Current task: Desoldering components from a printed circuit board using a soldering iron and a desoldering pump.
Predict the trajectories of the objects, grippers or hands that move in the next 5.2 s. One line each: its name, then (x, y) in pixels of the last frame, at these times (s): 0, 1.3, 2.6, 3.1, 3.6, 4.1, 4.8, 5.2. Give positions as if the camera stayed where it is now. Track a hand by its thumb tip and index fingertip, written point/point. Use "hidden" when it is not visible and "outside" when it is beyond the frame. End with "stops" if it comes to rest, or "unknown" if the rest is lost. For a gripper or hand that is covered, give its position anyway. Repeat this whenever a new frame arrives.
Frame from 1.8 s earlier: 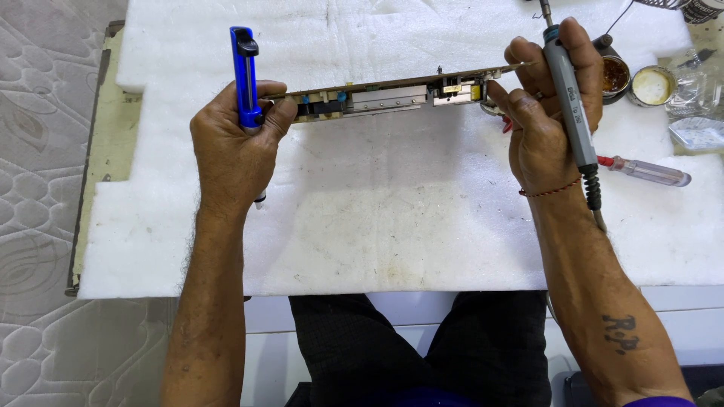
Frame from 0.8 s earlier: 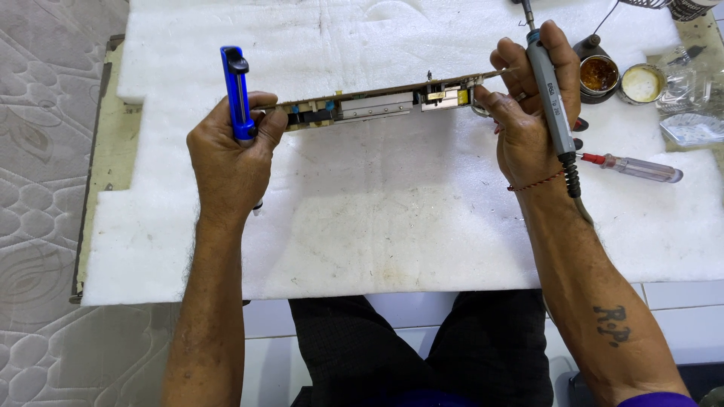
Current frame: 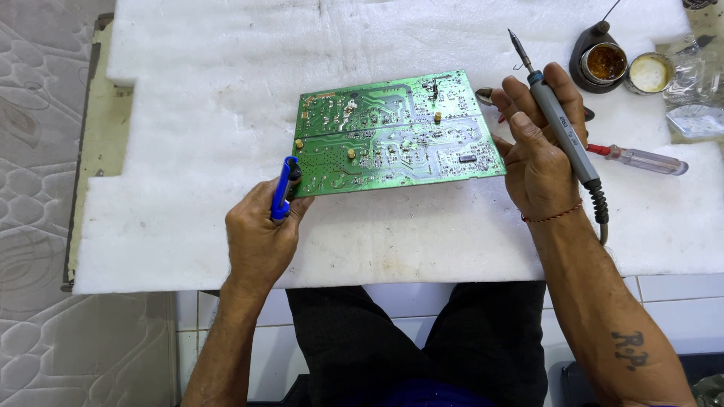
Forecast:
green circuit board: (394, 133) (391, 149) stops
blue desoldering pump: (282, 201) (260, 207) (380, 88) (380, 88) (381, 89) (390, 88) (400, 90) (404, 91)
gray soldering iron: (559, 124) (591, 175) (510, 250) (499, 253) (501, 253) (500, 251) (518, 251) (521, 248)
left hand: (310, 197)/(297, 175) (296, 198)/(292, 178) (408, 75)/(403, 76) (405, 75)/(402, 78) (408, 75)/(402, 78) (417, 80)/(409, 76) (423, 84)/(420, 79) (427, 87)/(425, 79)
right hand: (514, 114)/(551, 71) (587, 161)/(568, 127) (479, 209)/(490, 211) (474, 211)/(482, 215) (475, 213)/(486, 219) (474, 211)/(485, 213) (487, 211)/(498, 211) (492, 208)/(501, 209)

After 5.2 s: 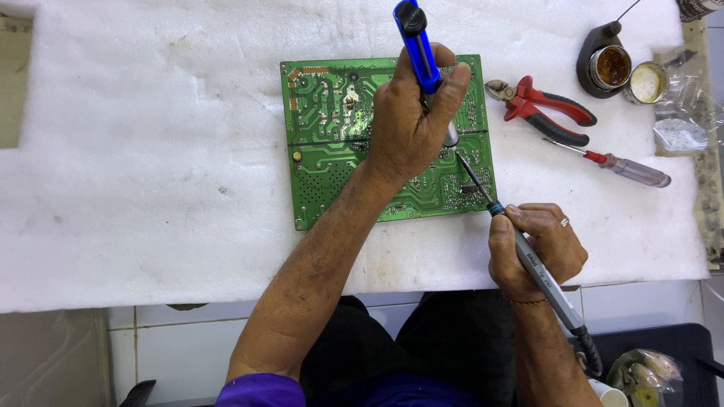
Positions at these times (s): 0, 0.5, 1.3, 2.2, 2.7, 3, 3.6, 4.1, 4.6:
gray soldering iron: (531, 260) (532, 265) (527, 258) (515, 258) (519, 257) (508, 259) (500, 260) (517, 258) (553, 234)
right hand: (502, 216)/(511, 217) (507, 221)/(516, 222) (495, 216)/(510, 216) (486, 215)/(499, 220) (489, 216)/(503, 218) (482, 216)/(493, 219) (475, 217)/(487, 216) (488, 213)/(498, 218) (524, 202)/(530, 202)

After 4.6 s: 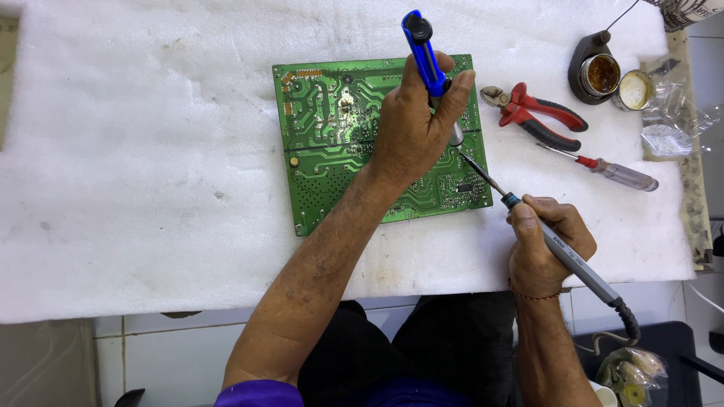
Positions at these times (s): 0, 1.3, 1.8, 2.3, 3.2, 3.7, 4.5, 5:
blue desoldering pump: (433, 81) (431, 79) (432, 80) (438, 86) (412, 118) stops
gray soldering iron: (551, 237) (553, 233) (557, 232) (560, 231) (558, 225) (579, 197) (578, 199) (583, 202)
left hand: (466, 84)/(450, 66) (463, 83)/(450, 66) (461, 80)/(450, 69) (466, 91)/(454, 69) (442, 121)/(427, 100) (438, 118)/(426, 103) (431, 119)/(421, 99) (432, 119)/(422, 102)
right hand: (522, 207)/(527, 206) (522, 206)/(529, 201) (530, 201)/(531, 198) (531, 199)/(531, 203) (523, 195)/(525, 193) (545, 175)/(546, 187) (541, 178)/(543, 177) (554, 178)/(559, 189)

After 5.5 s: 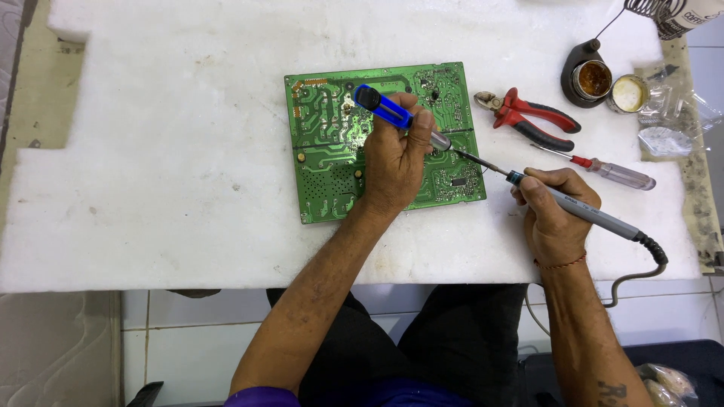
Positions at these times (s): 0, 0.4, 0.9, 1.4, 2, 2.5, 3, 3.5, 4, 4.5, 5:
gray soldering iron: (560, 199) (562, 197) (564, 196) (586, 164) (577, 161) (574, 167) (575, 167) (575, 168) (574, 178) stops
right hand: (526, 179)/(527, 177) (531, 175)/(531, 180) (532, 176)/(534, 182) (551, 157)/(550, 163) (542, 150)/(544, 160) (537, 162)/(541, 157) (541, 157)/(541, 158) (539, 159)/(540, 159) (537, 158)/(541, 171) (530, 166)/(536, 169) (534, 161)/(539, 169)

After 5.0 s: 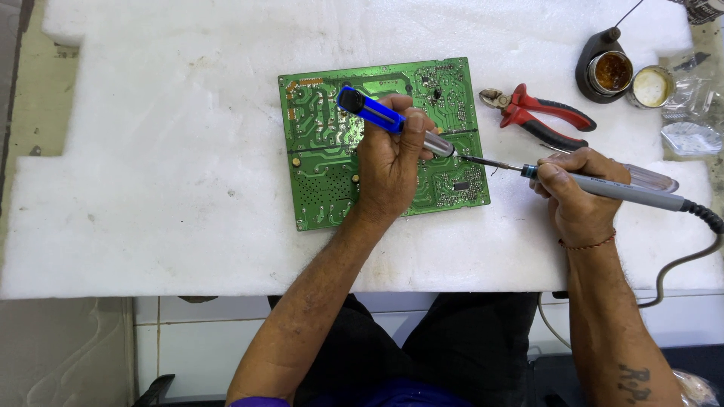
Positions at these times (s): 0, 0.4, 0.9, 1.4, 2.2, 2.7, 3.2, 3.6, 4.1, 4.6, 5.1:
blue desoldering pump: (395, 122) (377, 97) (391, 99) (408, 91) (429, 105) (388, 98) (391, 103) (423, 114) (407, 116) stops
gray soldering iron: (586, 184) (586, 183) (587, 183) (586, 181) (586, 178) (597, 179) (602, 183) (597, 183) (594, 199) (592, 203) (588, 203)
left hand: (415, 120)/(413, 106) (374, 76)/(399, 77) (373, 50)/(412, 108) (423, 83)/(429, 79) (458, 109)/(447, 99) (397, 85)/(404, 84) (405, 94)/(409, 90) (445, 108)/(441, 103) (422, 107)/(425, 106) stops
right hand: (543, 164)/(549, 173) (543, 163)/(549, 174) (544, 163)/(550, 174) (545, 162)/(552, 169) (549, 160)/(556, 171) (564, 160)/(571, 172) (568, 167)/(572, 176) (564, 166)/(568, 175) (555, 180)/(562, 177) (555, 181)/(558, 177) (551, 180)/(554, 176)

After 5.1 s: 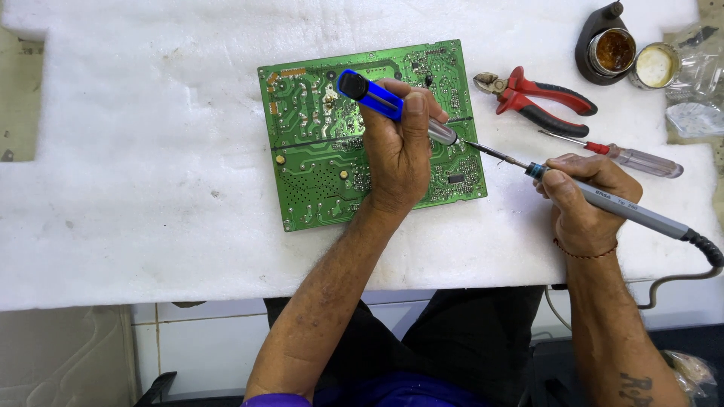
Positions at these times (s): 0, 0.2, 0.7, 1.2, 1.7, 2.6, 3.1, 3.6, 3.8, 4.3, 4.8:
blue desoldering pump: (397, 107) (397, 107) (399, 108) (398, 109) (395, 108) (396, 108) (400, 109) (394, 109) (385, 108) (390, 109) (382, 109)
left hand: (414, 99)/(415, 96) (413, 101)/(415, 96) (415, 99)/(416, 95) (414, 98)/(415, 97) (411, 100)/(410, 96) (413, 100)/(413, 96) (414, 101)/(415, 98) (406, 98)/(409, 100) (389, 95)/(395, 95) (400, 94)/(403, 99) (387, 97)/(393, 95)

